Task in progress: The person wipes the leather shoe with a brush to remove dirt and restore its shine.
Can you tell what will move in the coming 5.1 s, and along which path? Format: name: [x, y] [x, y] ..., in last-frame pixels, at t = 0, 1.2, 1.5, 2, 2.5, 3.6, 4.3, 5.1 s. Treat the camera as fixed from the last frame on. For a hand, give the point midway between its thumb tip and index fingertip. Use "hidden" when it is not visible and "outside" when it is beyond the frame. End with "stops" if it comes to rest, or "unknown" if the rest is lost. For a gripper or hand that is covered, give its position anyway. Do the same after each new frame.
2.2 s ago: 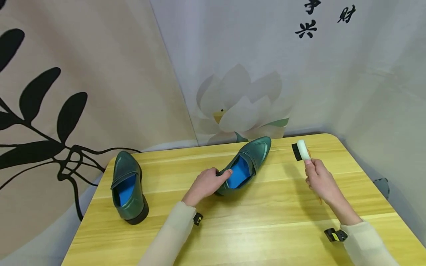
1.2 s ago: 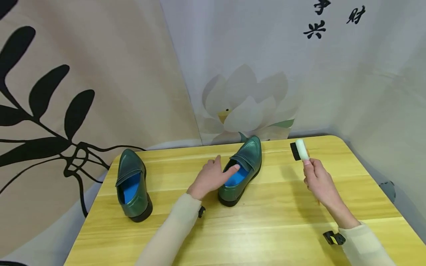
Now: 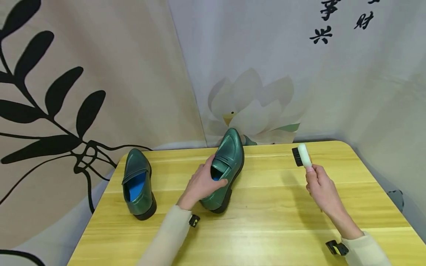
green leather loafer: [224, 170] [178, 177] stops
green leather loafer: [138, 183] [138, 183] [138, 183] [138, 183] [139, 184] [123, 157] [205, 148] [253, 189]
white shoe brush: [305, 158] [298, 161] [297, 161] [295, 162] [294, 163] [296, 164] [308, 162] [284, 180]
left hand: [217, 166] [171, 171] [171, 167] [139, 157] [137, 169] [117, 153] [197, 141] [254, 178]
right hand: [302, 167] [297, 170] [296, 171] [295, 171] [293, 172] [295, 172] [303, 171] [275, 181]

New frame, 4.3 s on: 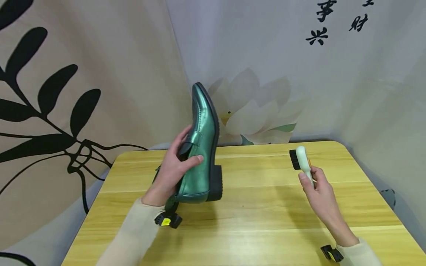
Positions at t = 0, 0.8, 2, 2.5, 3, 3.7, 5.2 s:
green leather loafer: [202, 148] [249, 188] [248, 184] [251, 180] [255, 178] [257, 175] [256, 174]
white shoe brush: [304, 162] [280, 180] [268, 176] [272, 173] [275, 172] [248, 196] [257, 186]
left hand: [193, 141] [250, 178] [219, 181] [223, 173] [226, 173] stops
right hand: [299, 171] [271, 181] [262, 179] [266, 176] [269, 173] [250, 200] [256, 191]

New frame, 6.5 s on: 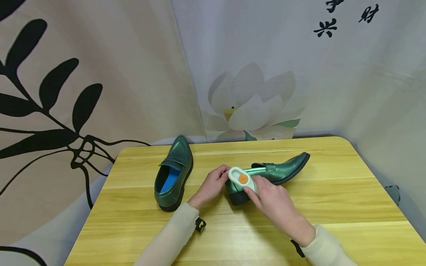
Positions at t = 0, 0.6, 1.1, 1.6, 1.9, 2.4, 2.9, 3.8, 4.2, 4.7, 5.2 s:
white shoe brush: [243, 180] [260, 172] [263, 182] [253, 189] [274, 178] [257, 176] [259, 177] [277, 174] [270, 184] [292, 175] [311, 160]
left hand: [228, 172] [232, 170] [236, 167] [240, 167] stops
right hand: [246, 183] [259, 177] [264, 186] [255, 191] [273, 182] [260, 180] [261, 181] [276, 180] [272, 188] [291, 180] [309, 168]

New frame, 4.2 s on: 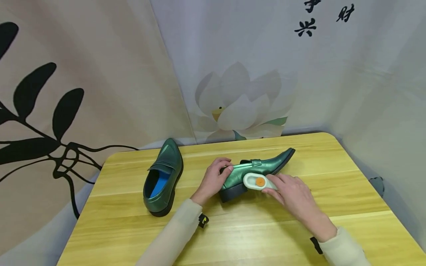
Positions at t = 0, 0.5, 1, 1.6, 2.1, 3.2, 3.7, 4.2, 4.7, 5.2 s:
white shoe brush: [260, 183] [280, 172] [298, 156] [296, 160] [284, 161] [288, 162] [286, 166] [301, 161] [296, 166] [293, 169]
right hand: [261, 186] [279, 177] [296, 164] [295, 165] [284, 167] [289, 167] [287, 170] [301, 166] [296, 170] [293, 174]

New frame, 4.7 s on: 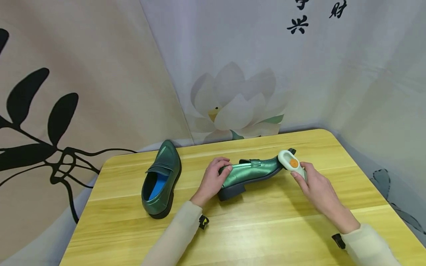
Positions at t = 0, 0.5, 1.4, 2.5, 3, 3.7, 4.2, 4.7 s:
white shoe brush: [293, 163] [290, 167] [249, 186] [241, 180] [235, 177] [244, 173] [282, 162] [280, 161]
right hand: [294, 167] [290, 172] [250, 187] [243, 183] [239, 179] [247, 175] [282, 168] [281, 166]

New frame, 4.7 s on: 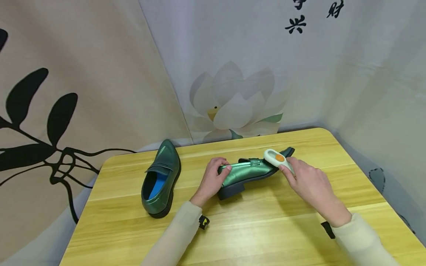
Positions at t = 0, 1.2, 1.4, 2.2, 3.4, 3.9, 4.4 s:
white shoe brush: [279, 160] [288, 159] [293, 155] [295, 156] [301, 153] [296, 153] [283, 161]
left hand: [227, 166] [226, 166] [226, 166] [226, 166] [228, 166] [228, 173] [228, 174]
right hand: [280, 165] [290, 162] [293, 160] [295, 162] [301, 157] [296, 159] [284, 166]

